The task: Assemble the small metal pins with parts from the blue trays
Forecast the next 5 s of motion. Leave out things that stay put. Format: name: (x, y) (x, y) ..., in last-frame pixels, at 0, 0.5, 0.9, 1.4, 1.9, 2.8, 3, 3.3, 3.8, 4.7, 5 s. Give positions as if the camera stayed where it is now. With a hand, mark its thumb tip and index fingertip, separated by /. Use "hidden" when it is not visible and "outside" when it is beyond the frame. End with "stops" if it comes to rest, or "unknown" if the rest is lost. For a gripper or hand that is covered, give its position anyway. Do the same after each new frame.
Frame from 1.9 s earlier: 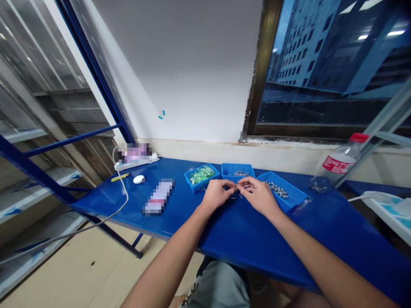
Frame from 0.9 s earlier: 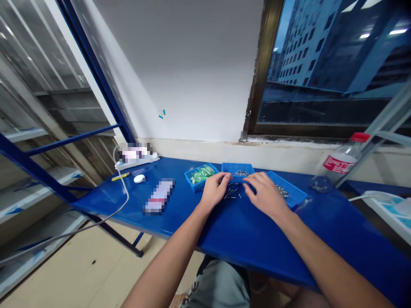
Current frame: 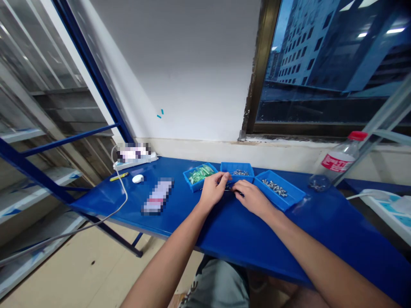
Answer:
small metal pin: (232, 190) (237, 180) (235, 181) (235, 182) (236, 183) (237, 184) (238, 186) (236, 184) (236, 185) (236, 185) hidden
left hand: (229, 174)/(232, 179) (236, 181)/(237, 180) (237, 185)/(234, 180) (235, 185)/(232, 180) (238, 183)/(236, 185) (235, 186)/(236, 184) (239, 186)/(239, 187) (235, 188)/(237, 185) (236, 187)/(237, 178) (232, 189)/(234, 180) (234, 184)/(234, 177)
right hand: (237, 192)/(231, 194) (242, 183)/(236, 179) (241, 186)/(232, 180) (238, 184)/(237, 184) (239, 186)/(238, 183) (240, 188)/(238, 186) (240, 188)/(238, 186) (239, 185)/(237, 184) (239, 189)/(235, 185) (237, 188)/(236, 185) (251, 181)/(245, 178)

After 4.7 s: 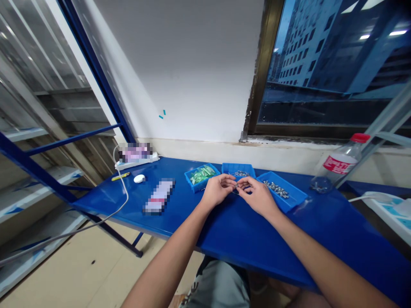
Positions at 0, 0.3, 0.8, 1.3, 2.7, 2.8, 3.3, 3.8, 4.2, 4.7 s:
small metal pin: hidden hidden hidden (233, 192) (238, 184) stops
left hand: (233, 190)/(236, 180) (235, 185)/(235, 178) (232, 177)/(233, 177) (233, 177)/(234, 179) (239, 189)/(241, 183) (239, 187)/(241, 183) (235, 188)/(238, 179) (239, 185)/(240, 185) (238, 187)/(237, 183) (234, 189)/(237, 181)
right hand: (239, 189)/(238, 186) (252, 182)/(247, 179) (242, 191)/(237, 187) (237, 195)/(232, 196) (239, 184)/(241, 185) (239, 184)/(241, 184) (240, 188)/(238, 186) stops

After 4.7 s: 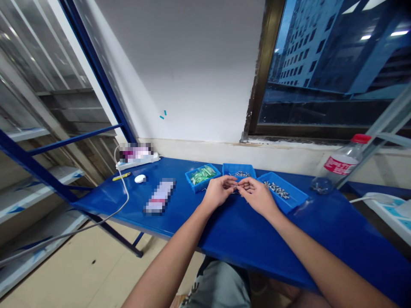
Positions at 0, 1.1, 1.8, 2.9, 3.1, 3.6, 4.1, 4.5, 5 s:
small metal pin: hidden hidden hidden hidden hidden (236, 194) (238, 186) (243, 184) (240, 186)
left hand: (234, 190)/(238, 181) (238, 188)/(240, 186) (234, 186)/(238, 178) (238, 186)/(239, 184) (243, 198)/(243, 191) (233, 195)/(239, 195) (236, 188)/(238, 184) (241, 186)/(239, 178) (239, 190)/(238, 180)
right hand: (239, 188)/(239, 187) (241, 189)/(237, 187) (240, 189)/(237, 185) (247, 182)/(243, 180) (259, 177)/(255, 174) (272, 176)/(269, 173) (243, 188)/(238, 191) (246, 188)/(240, 179) (244, 190)/(237, 187)

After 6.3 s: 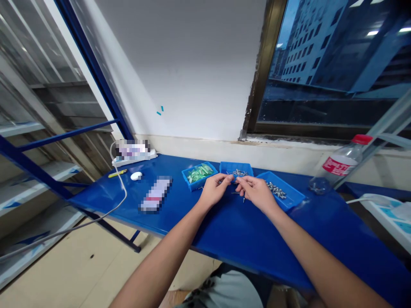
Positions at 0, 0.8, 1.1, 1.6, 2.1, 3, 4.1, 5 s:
left hand: (232, 176)/(234, 181) (230, 176)/(232, 181) (230, 176)/(231, 181) (230, 177)/(231, 175) (232, 181)/(234, 178) (233, 185)/(232, 182) (232, 189)/(234, 171) (235, 181)/(230, 168)
right hand: (238, 178)/(236, 185) (225, 198)/(217, 194) (228, 194)/(223, 192) (235, 185)/(230, 182) (234, 186)/(232, 183) (237, 186)/(235, 186) (236, 185)/(234, 185) (234, 185)/(234, 189)

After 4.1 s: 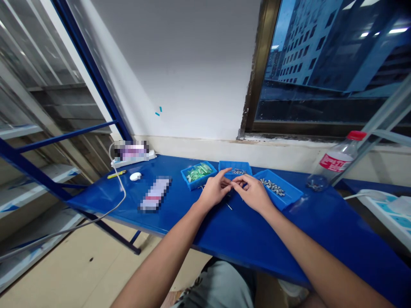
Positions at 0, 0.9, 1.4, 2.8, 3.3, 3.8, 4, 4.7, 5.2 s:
left hand: (231, 188)/(232, 170) (233, 179)/(229, 167) (232, 190)/(236, 187) (230, 184)/(234, 178) (231, 181)/(233, 180) (234, 181)/(234, 174) (237, 183)/(237, 180) (233, 186)/(235, 170) (234, 181)/(229, 167)

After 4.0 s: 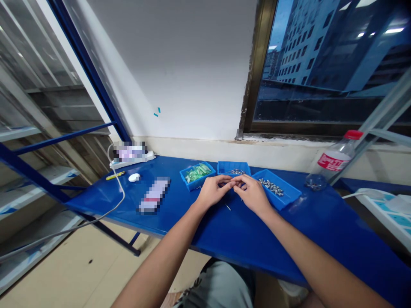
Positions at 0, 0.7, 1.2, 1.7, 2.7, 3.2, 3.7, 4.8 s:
left hand: (235, 183)/(235, 181) (232, 186)/(233, 170) (232, 181)/(228, 167) (227, 176)/(226, 169) (227, 176)/(227, 173) (231, 178)/(233, 178) (231, 180)/(228, 176) (231, 187)/(231, 174)

